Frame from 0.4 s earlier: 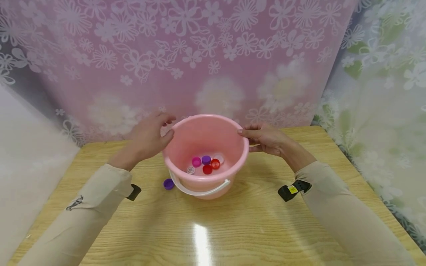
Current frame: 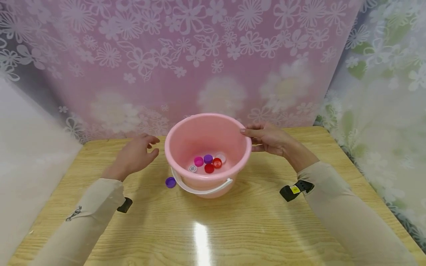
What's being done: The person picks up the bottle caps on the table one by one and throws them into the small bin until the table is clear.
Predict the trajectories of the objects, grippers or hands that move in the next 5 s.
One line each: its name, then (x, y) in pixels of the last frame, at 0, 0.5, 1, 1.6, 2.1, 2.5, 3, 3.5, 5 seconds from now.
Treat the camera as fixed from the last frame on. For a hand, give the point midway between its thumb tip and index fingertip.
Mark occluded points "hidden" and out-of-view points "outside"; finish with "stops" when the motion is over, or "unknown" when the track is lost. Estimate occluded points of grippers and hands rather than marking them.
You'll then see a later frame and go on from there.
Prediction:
purple bottle cap: (171, 183) (171, 181) (169, 180) (168, 180) (161, 176) (148, 158) (148, 119) (192, 116) (224, 138)
left hand: (164, 145) (180, 178) (176, 182) (172, 184) (168, 180) (158, 160) (158, 123) (199, 121) (231, 142)

